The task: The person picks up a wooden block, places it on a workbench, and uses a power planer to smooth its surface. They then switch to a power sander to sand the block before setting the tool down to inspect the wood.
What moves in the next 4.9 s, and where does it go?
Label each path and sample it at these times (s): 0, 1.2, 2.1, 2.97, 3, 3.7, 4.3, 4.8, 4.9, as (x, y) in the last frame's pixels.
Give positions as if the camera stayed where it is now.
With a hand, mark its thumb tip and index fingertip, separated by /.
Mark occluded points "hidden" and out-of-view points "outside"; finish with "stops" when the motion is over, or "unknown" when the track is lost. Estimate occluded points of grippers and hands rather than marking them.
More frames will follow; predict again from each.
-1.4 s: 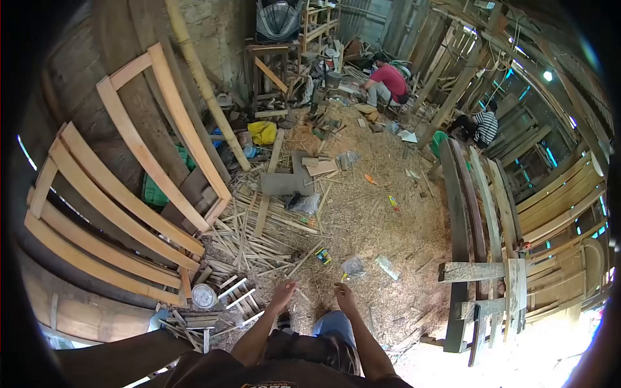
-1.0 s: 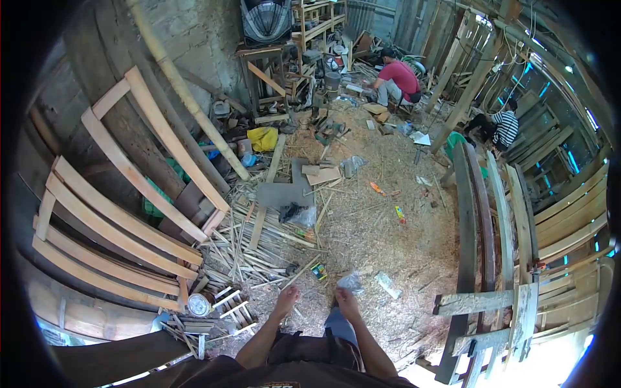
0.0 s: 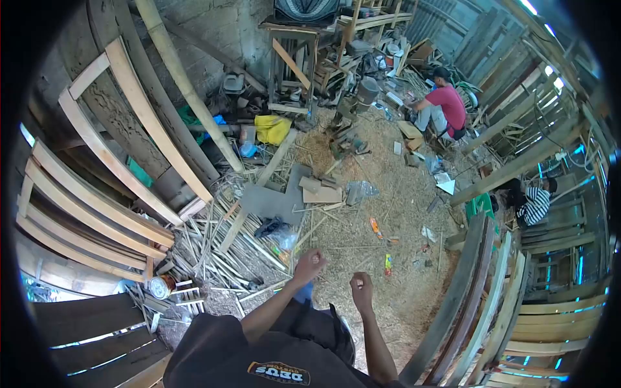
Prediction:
tan wooden block: (310, 184) (310, 184) (310, 184) (314, 203) (314, 203) (303, 198) (304, 199) (314, 195) (315, 195)
narrow thin pinkish board: (321, 197) (321, 197) (321, 197) (321, 197) (321, 197) (310, 209) (311, 216) stops
left hand: (325, 260)/(320, 260) (334, 204)/(332, 201) (315, 203)/(315, 200) (308, 205)/(308, 198) (307, 205)/(308, 199) (301, 201)/(299, 196) (302, 201)/(298, 198) (308, 200)/(301, 194) (309, 202)/(303, 195)
right hand: (354, 280)/(356, 276) (348, 198)/(346, 192) (318, 200)/(313, 187) (320, 200)/(318, 193) (320, 200)/(318, 194) (318, 205)/(318, 201) (316, 193)/(316, 187) (321, 190)/(321, 187) (322, 190)/(322, 187)

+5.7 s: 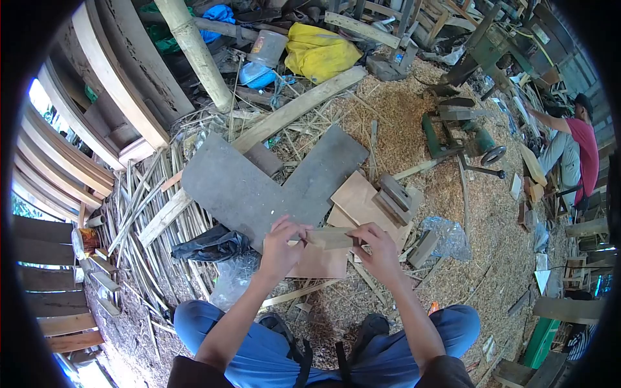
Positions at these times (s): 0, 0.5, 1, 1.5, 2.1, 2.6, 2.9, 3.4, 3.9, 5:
tan wooden block: (328, 239) (330, 230) (305, 240) (327, 239) (337, 231) (323, 213) (318, 211) (329, 242) hidden hidden
wide thin pinkish board: (365, 208) (365, 208) (365, 208) (365, 208) (365, 208) (366, 238) (361, 220) stops
dark brown wooden block: (394, 199) (394, 199) (394, 199) (394, 199) (389, 193) (377, 219) (374, 223) (376, 227) stops
left hand: (305, 240)/(303, 234) (304, 246)/(314, 232) (270, 248)/(283, 237) (316, 261)/(321, 220) (332, 253)/(325, 221) (319, 240)/(301, 203) (308, 242)/(299, 210) (314, 273)/(314, 237) unknown
right hand: (355, 251)/(350, 235) (356, 243)/(351, 233) (314, 254)/(321, 204) (344, 255)/(340, 224) (389, 217)/(402, 191) (388, 236)/(391, 217) (360, 245)/(364, 226) (365, 259)/(371, 226) unknown

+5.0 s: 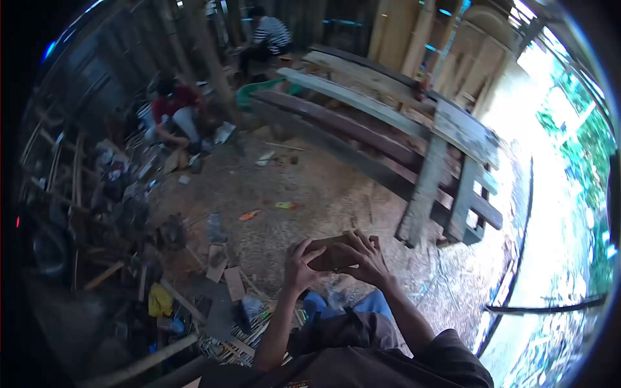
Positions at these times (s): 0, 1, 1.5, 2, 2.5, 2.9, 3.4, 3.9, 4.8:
tan wooden block: (330, 253) (503, 251) (529, 212) (541, 178) (543, 150) (528, 120) (503, 89) (487, 70) (465, 77)
left hand: (328, 271)/(323, 248) (496, 263)/(503, 244) (524, 220)/(529, 202) (540, 186)/(538, 176) (544, 158)/(541, 148) (531, 125)/(527, 118) (506, 95)/(503, 89) (491, 74)/(488, 70) (469, 78)/(468, 79)
right hand: (340, 272)/(336, 243) (504, 267)/(512, 250) (530, 224)/(535, 211) (544, 186)/(544, 172) (546, 157)/(544, 146) (531, 124)/(529, 117) (505, 91)/(502, 86) (489, 71)/(487, 68) (466, 62)/(463, 62)

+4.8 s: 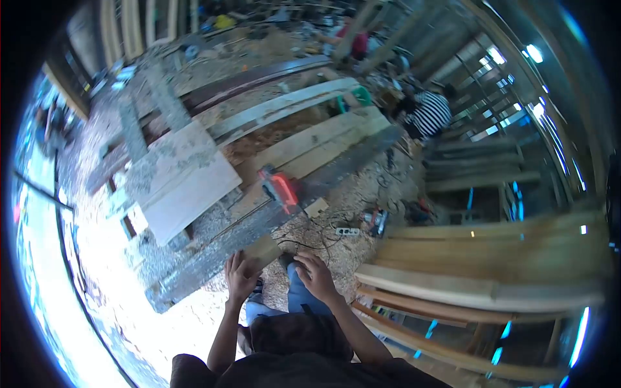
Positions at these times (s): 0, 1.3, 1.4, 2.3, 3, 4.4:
tan wooden block: (260, 254) (253, 227) (253, 224) (347, 200) (415, 194) (379, 143)
left hand: (260, 274)/(252, 260) (257, 234)/(250, 228) (258, 232)/(250, 226) (343, 214)/(341, 201) (417, 203)/(420, 187) (403, 143)/(401, 138)
right hand: (297, 269)/(297, 257) (276, 186)/(280, 183) (277, 188)/(282, 182) (361, 207)/(363, 182) (427, 201)/(432, 179) (410, 142)/(410, 138)

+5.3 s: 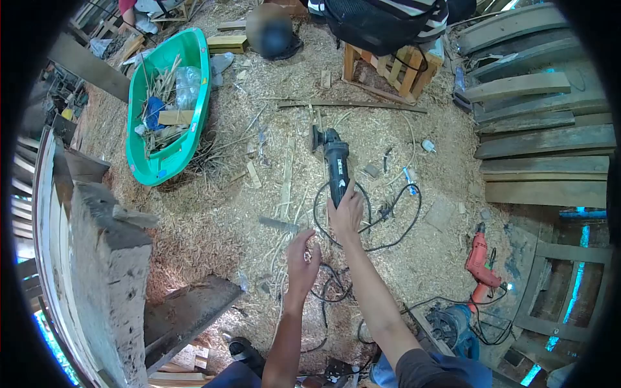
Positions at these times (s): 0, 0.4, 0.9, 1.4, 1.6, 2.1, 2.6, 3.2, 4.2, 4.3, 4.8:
black power sander: (336, 165) (334, 213) (349, 256) hidden hidden hidden hidden hidden hidden hidden hidden
left hand: (316, 245)/(312, 231) (315, 261)/(312, 247) (314, 313)/(301, 290) unknown
right hand: (330, 200)/(355, 178) (326, 253)/(351, 240) (338, 308)/(375, 291) unknown

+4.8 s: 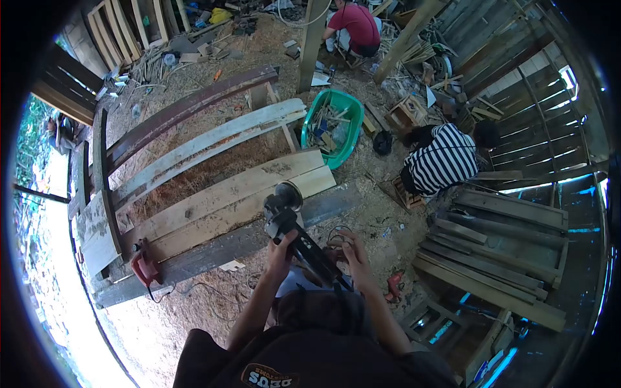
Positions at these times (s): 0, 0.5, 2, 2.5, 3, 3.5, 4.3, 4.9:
black power sander: (294, 233) (327, 233) (307, 207) (297, 210) (303, 217) (298, 215) (298, 229) (297, 228)
left hand: (293, 232)/(294, 229) (322, 219)/(316, 223) (310, 219)/(300, 216) (304, 224)/(290, 217) (297, 218)/(289, 224) (292, 211)/(289, 222) (294, 225)/(289, 237) (295, 223)/(289, 235)
right hand: (341, 246)/(339, 232) (354, 242)/(344, 229) (309, 235)/(318, 220) (300, 235)/(309, 218) (306, 241)/(315, 224) (302, 238)/(311, 223) (299, 251)/(307, 236) (298, 249)/(308, 234)

